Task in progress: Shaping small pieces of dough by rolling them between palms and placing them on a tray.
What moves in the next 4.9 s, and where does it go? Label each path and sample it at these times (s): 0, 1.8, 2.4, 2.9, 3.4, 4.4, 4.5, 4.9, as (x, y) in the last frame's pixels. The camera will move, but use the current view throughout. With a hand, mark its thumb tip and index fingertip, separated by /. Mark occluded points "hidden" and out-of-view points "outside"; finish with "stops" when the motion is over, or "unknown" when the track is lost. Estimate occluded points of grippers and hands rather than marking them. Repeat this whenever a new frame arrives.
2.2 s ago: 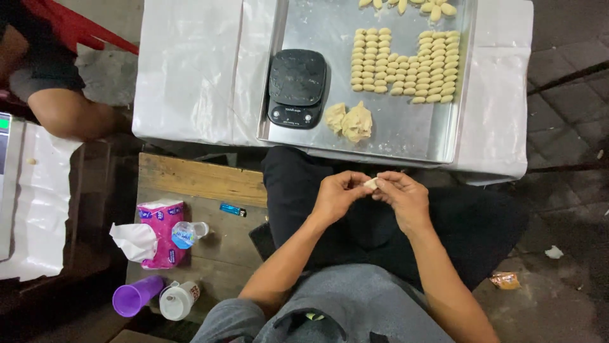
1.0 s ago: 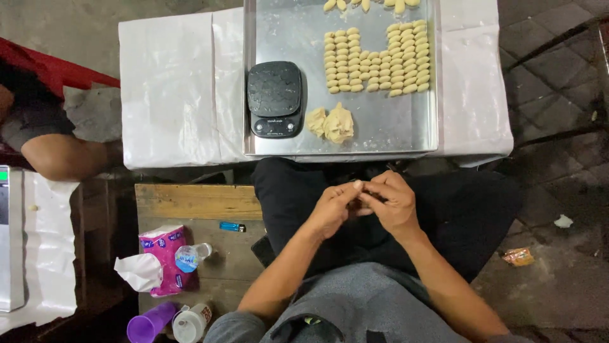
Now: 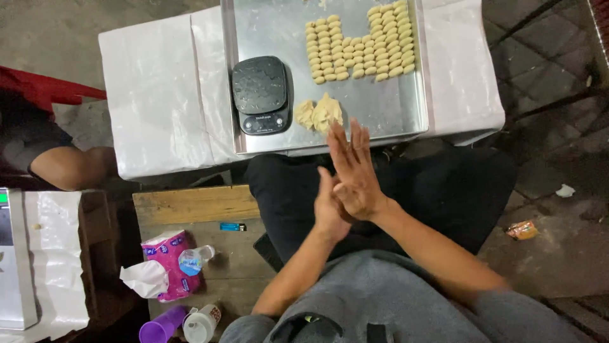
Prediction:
small oval dough piece: hidden hidden hidden (383, 173) (364, 123) (367, 78) stops
left hand: (327, 161)/(355, 153) (329, 193)/(352, 188) (374, 175)/(364, 155) (388, 182)/(379, 163) (366, 127)/(361, 121) (357, 103)/(355, 87) (345, 114)/(341, 100) (331, 129)/(320, 113)
right hand: (326, 201)/(324, 143) (354, 193)/(346, 141) (387, 142)/(342, 132) (410, 132)/(356, 119) (514, 134)/(457, 115) (510, 134)/(468, 113) (495, 130)/(462, 113) (367, 125)/(371, 112)

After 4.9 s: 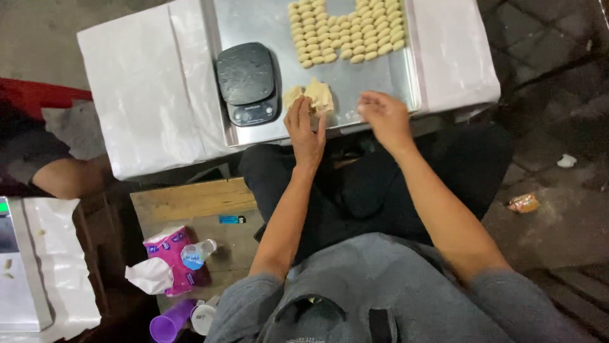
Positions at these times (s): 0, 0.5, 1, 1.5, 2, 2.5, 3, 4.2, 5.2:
left hand: (323, 115)/(310, 99) (320, 116)/(307, 100) (312, 115)/(306, 105) outside outside (273, 270)/(268, 265) (305, 121)/(297, 104) (313, 120)/(306, 102) (335, 128)/(326, 113)
right hand: (359, 108)/(362, 94) (319, 110)/(323, 96) (334, 109)/(337, 98) (350, 113)/(350, 102) (352, 114)/(351, 103) (350, 113)/(351, 102) (321, 114)/(323, 94) (329, 104)/(333, 97) (343, 109)/(345, 102)

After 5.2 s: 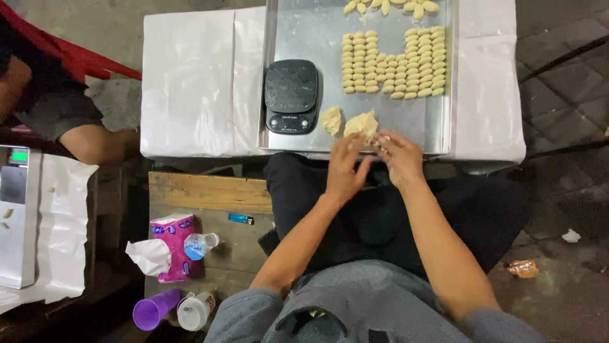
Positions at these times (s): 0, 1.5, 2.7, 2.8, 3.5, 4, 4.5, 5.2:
small oval dough piece: (377, 141) (308, 104) (371, 185) (372, 182) hidden hidden hidden hidden
left hand: (371, 155)/(367, 139) (310, 105)/(304, 95) (368, 180)/(374, 176) (368, 176)/(377, 176) (371, 193)/(386, 200) (360, 174)/(383, 180) (365, 187)/(385, 180) (372, 183)/(395, 174)
right hand: (380, 139)/(382, 133) (382, 149)/(382, 141) (374, 187)/(375, 181) (372, 187)/(375, 180) (369, 203)/(367, 155) (368, 213)/(375, 160) (371, 189)/(385, 155) (377, 186)/(400, 160)

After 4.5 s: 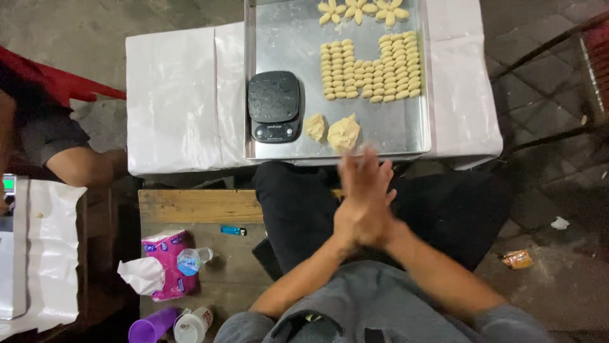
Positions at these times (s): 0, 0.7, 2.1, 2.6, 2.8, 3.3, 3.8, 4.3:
small oval dough piece: hidden hidden hidden hidden hidden hidden (381, 194) (352, 182)
left hand: (351, 187)/(370, 179) (354, 182)/(377, 172) (349, 196)/(367, 184) (367, 191)/(353, 169) (376, 185)/(362, 159) (396, 189)/(389, 159) (384, 208)/(382, 184) (354, 188)/(357, 171)
right hand: (354, 188)/(363, 154) (360, 185)/(379, 157) (366, 197)/(366, 145) (384, 191)/(366, 145) (393, 175)/(355, 156) (394, 146)/(352, 142) (400, 154)/(350, 155) (358, 179)/(355, 172)

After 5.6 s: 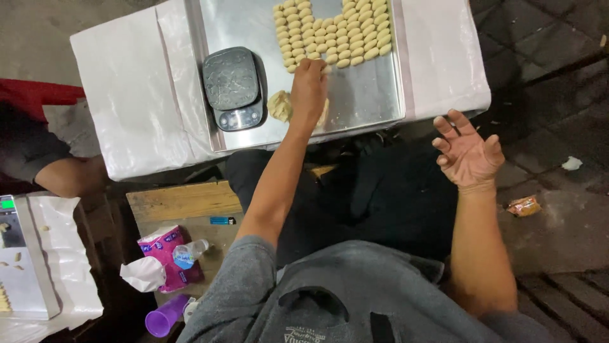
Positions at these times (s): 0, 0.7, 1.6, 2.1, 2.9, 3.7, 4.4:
small dough piece: hidden hidden hidden hidden (260, 111) (240, 85) (324, 178)
left hand: (321, 75)/(324, 65) (326, 76)/(317, 59) (316, 121)/(307, 101) (314, 115)/(312, 103) (260, 110)/(260, 105) (239, 89)/(233, 88) (320, 170)/(321, 179)
right hand: (493, 137)/(449, 114) (483, 134)/(444, 111) (324, 111)/(320, 97) (323, 117)/(322, 111) (343, 140)/(345, 124) (348, 144)/(348, 138) (329, 179)/(326, 162)

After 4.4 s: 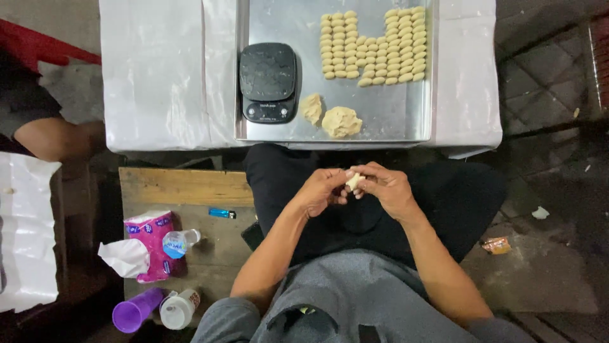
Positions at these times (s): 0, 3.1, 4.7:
left hand: (352, 172)/(350, 182) (365, 185)/(380, 189) (352, 186)/(365, 174)
right hand: (358, 183)/(358, 167) (368, 190)/(373, 142) (355, 196)/(365, 146)

